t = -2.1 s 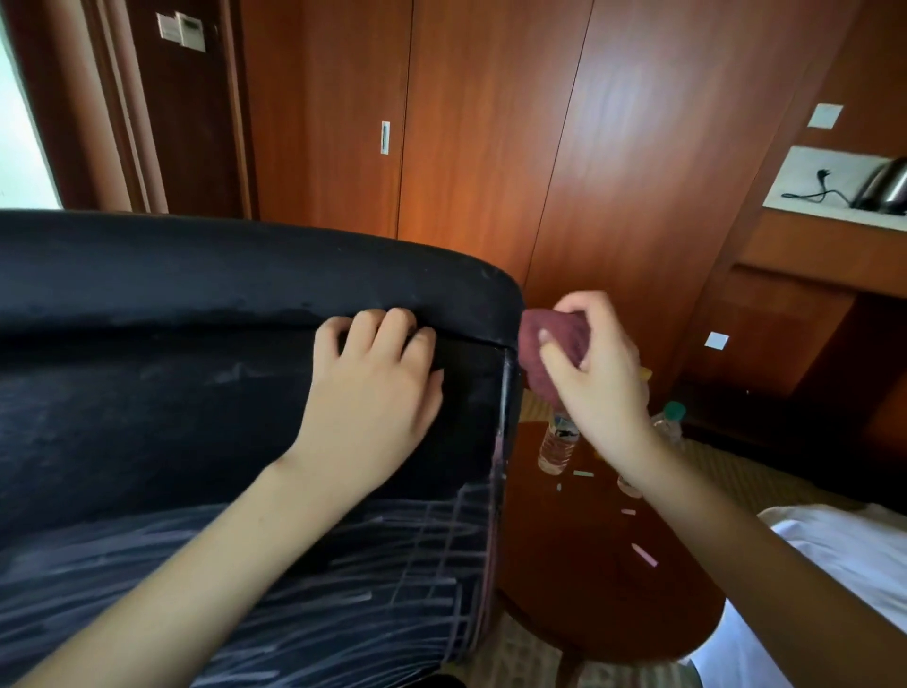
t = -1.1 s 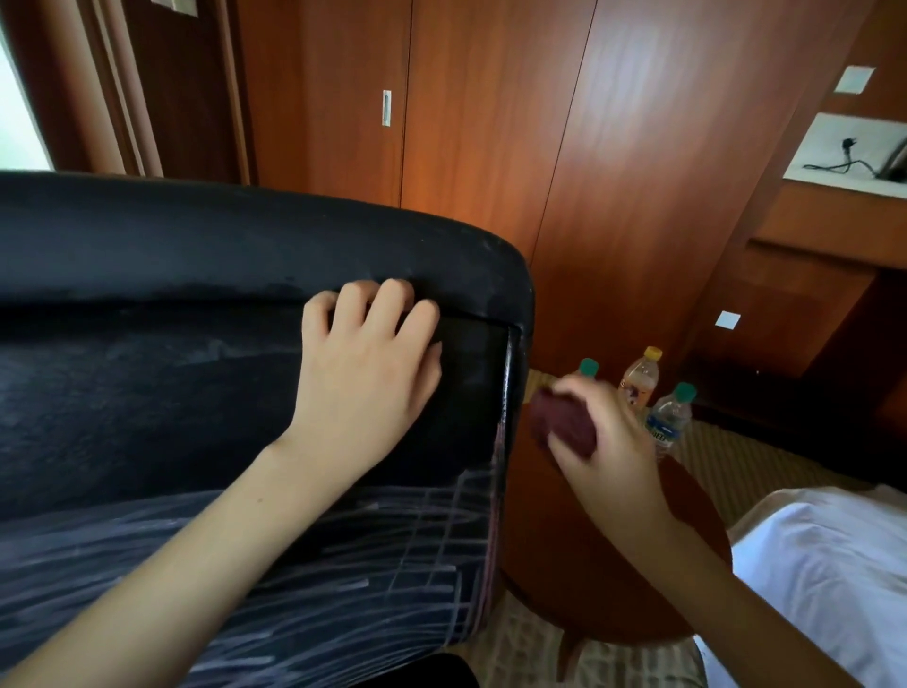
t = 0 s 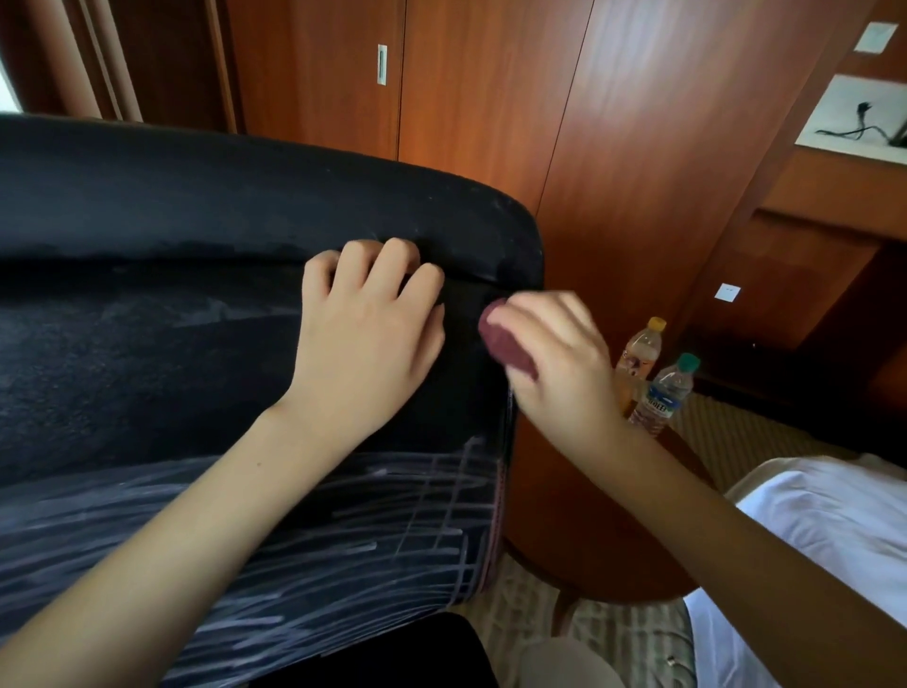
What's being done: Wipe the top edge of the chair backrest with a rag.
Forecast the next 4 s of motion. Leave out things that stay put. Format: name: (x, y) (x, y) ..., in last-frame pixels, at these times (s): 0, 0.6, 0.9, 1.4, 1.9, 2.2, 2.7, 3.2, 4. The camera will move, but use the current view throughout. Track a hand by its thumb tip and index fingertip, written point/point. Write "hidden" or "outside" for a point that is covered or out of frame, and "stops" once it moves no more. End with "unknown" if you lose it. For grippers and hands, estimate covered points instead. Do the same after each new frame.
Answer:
dark red rag: (505, 338) (494, 434) (453, 483) (454, 438) (444, 528) (394, 444) (431, 521) (400, 475) (379, 484)
left hand: (426, 295)/(414, 280) (417, 298)/(414, 270) (415, 306)/(418, 264) (403, 299)/(420, 265) (383, 309)/(416, 267) (374, 315)/(413, 269) (365, 320)/(412, 272) (352, 329)/(400, 284) (212, 369)/(257, 301)
right hand: (515, 346)/(497, 316) (502, 425)/(480, 404) (465, 484)/(447, 474) (479, 409)/(449, 406) (442, 565)/(428, 566) (401, 432)/(389, 429) (419, 543)/(406, 552) (382, 501)/(374, 502) (367, 509)/(360, 514)

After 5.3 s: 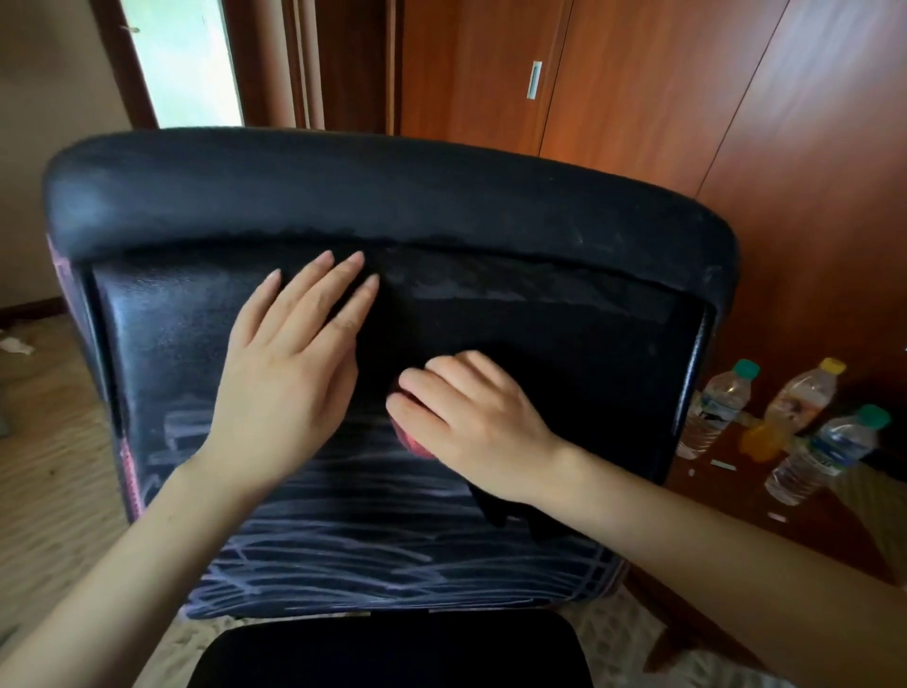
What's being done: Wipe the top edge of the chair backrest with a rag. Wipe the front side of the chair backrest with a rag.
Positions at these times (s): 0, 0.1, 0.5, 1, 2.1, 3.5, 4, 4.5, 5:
dark red rag: (412, 434) (427, 461) (467, 545) (454, 456) (482, 321) (419, 479) (346, 365) (363, 431) (394, 498)
left hand: (339, 335)/(369, 275) (330, 347)/(354, 286) (335, 356)/(355, 294) (445, 465)/(426, 429) (337, 380)/(335, 353) (269, 337)/(270, 290) (240, 331)/(256, 290) (239, 336)/(256, 290) (223, 358)/(249, 293)
right hand: (412, 380)/(407, 392) (423, 424)/(416, 427) (465, 494)/(448, 504) (433, 360)/(446, 398) (500, 344)/(498, 296) (447, 473)/(431, 465) (367, 346)/(352, 345) (397, 418)/(385, 419) (424, 511)/(420, 511)

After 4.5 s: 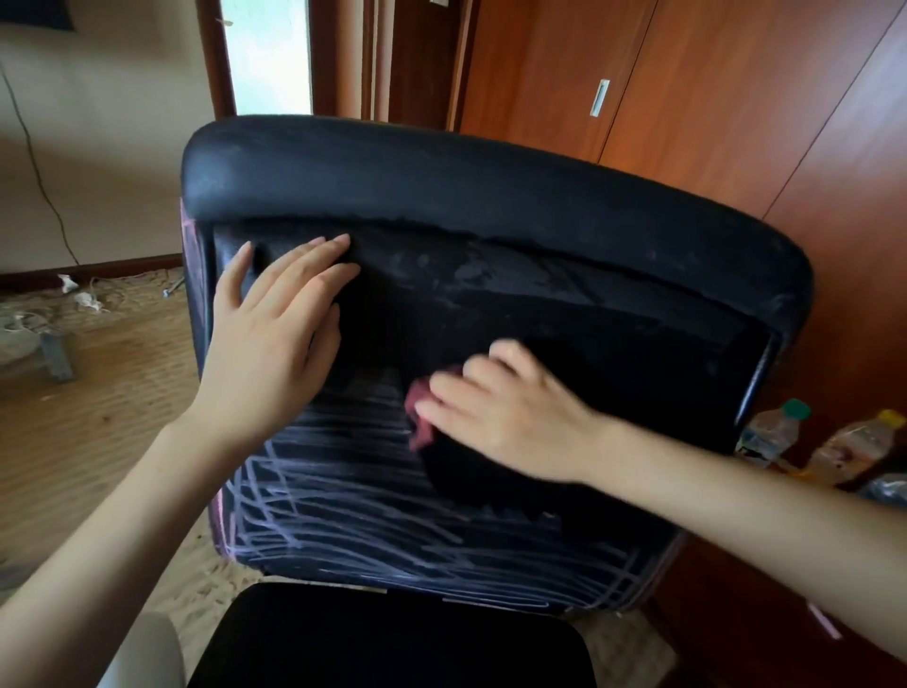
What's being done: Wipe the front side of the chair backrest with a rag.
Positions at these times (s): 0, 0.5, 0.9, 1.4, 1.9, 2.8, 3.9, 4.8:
dark red rag: (422, 409) (433, 481) (328, 327) (371, 471) (367, 471) (336, 508) (215, 286) (177, 280)
left hand: (329, 305)/(347, 266) (309, 324)/(339, 268) (252, 309)/(270, 253) (228, 317)/(232, 260) (180, 312)/(161, 259) (185, 332)/(203, 316) (173, 340)/(196, 310) (182, 343)/(201, 313)
right hand: (457, 400)/(441, 401) (461, 496)/(456, 497) (368, 314)/(340, 311) (405, 447)/(402, 456) (384, 468)/(392, 475) (374, 476)/(374, 494) (251, 284)/(261, 305) (223, 291)/(226, 305)

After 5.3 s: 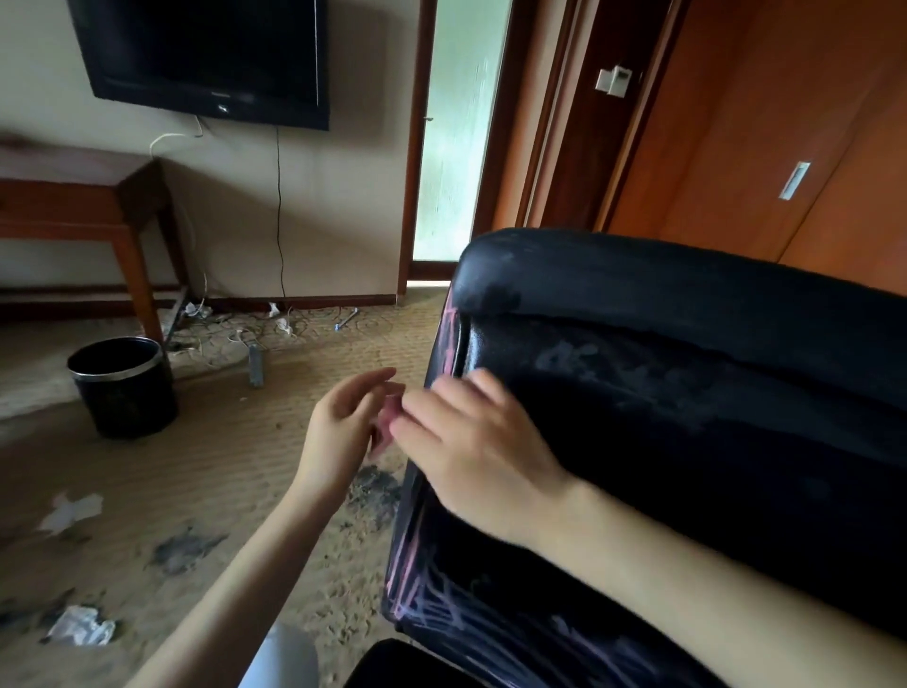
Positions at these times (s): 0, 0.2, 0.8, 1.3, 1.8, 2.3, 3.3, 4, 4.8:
dark red rag: (385, 423) (419, 298) (364, 391) (432, 364) (441, 272) (449, 308) (434, 336) (429, 352) (390, 399)
left hand: (383, 388)/(400, 370) (382, 373)/(394, 351) (368, 332)/(389, 317) (407, 323)/(418, 316) (458, 265)/(451, 275) (473, 284)/(473, 287) (448, 336)/(456, 331) (432, 339)/(445, 345) (394, 393)/(404, 383)
right hand: (408, 419)/(408, 433) (460, 308)/(447, 314) (401, 388)/(393, 386) (417, 332)/(433, 298) (509, 225)/(537, 239) (516, 222)/(546, 244) (520, 217)/(548, 239) stops

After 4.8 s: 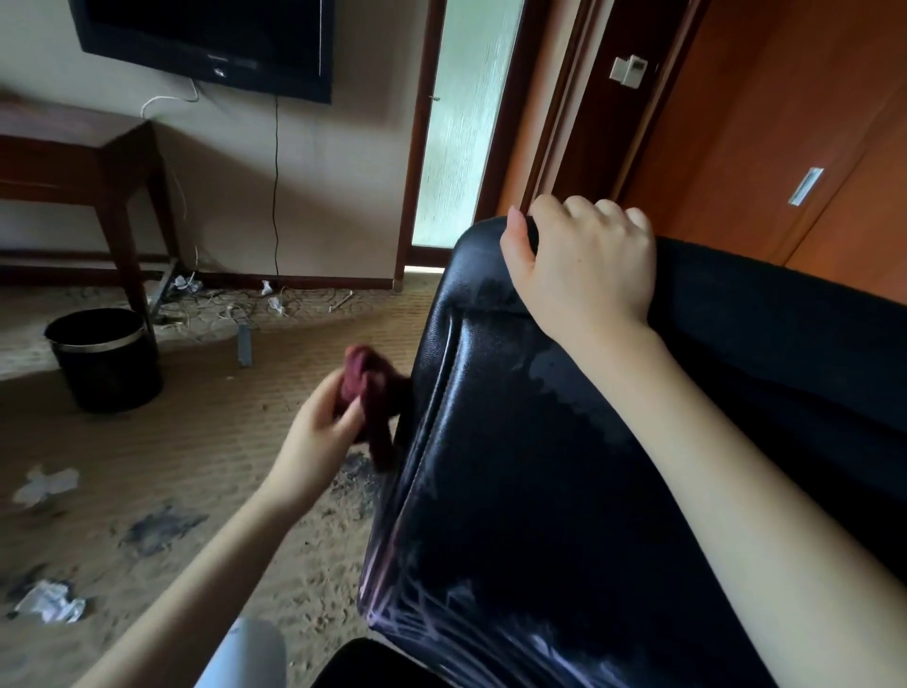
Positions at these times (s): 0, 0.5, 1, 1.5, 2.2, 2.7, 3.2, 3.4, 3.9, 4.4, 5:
dark red rag: (373, 396) (390, 431) (426, 364) (418, 432) (395, 431) (364, 531) (397, 400) (402, 401) (352, 537) (404, 416) (368, 516)
left hand: (377, 389)/(388, 379) (405, 433)/(414, 422) (436, 383)/(438, 342) (424, 458)/(428, 417) (414, 439)/(409, 440) (374, 534)/(373, 517) (419, 404)/(409, 410) (416, 405)/(408, 411) (379, 527)/(374, 524) (416, 430)/(404, 417) (391, 517)/(392, 505)
right hand: (524, 202)/(551, 230) (524, 203)/(550, 234) (526, 200)/(556, 233) (522, 201)/(554, 230) (521, 198)/(556, 217) (431, 272)/(430, 247) (461, 371)/(440, 387) (462, 372)/(444, 394) (477, 382)/(441, 393) (479, 380)/(454, 397) (471, 386)/(442, 395)

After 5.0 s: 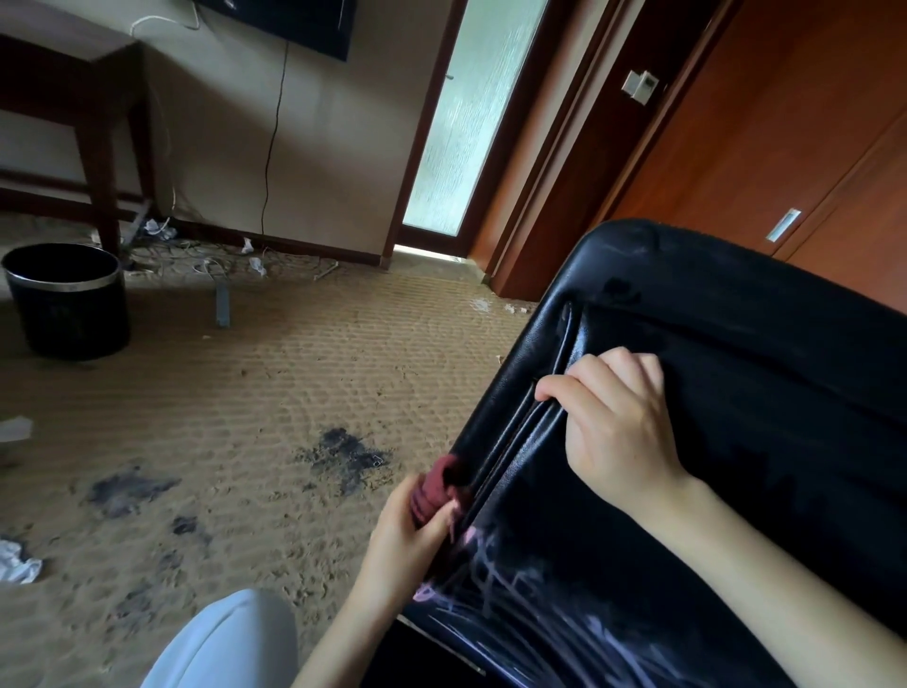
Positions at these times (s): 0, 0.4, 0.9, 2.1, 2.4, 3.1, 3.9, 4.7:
dark red rag: (438, 495) (486, 403) (558, 343) (372, 552) (383, 525) (505, 473) (499, 480) (524, 473)
left hand: (469, 498)/(455, 486) (494, 411)/(497, 400) (577, 342)/(558, 367) (375, 548)/(373, 566) (395, 529)/(384, 512) (503, 500)/(515, 474) (495, 497)/(503, 471) (520, 480)/(524, 466)
right hand: (586, 380)/(544, 385) (595, 390)/(548, 380) (659, 360)/(612, 352) (561, 391)/(537, 411) (555, 432)/(520, 430) (580, 452)/(551, 442) (582, 474)/(554, 466) (575, 475)/(546, 467)

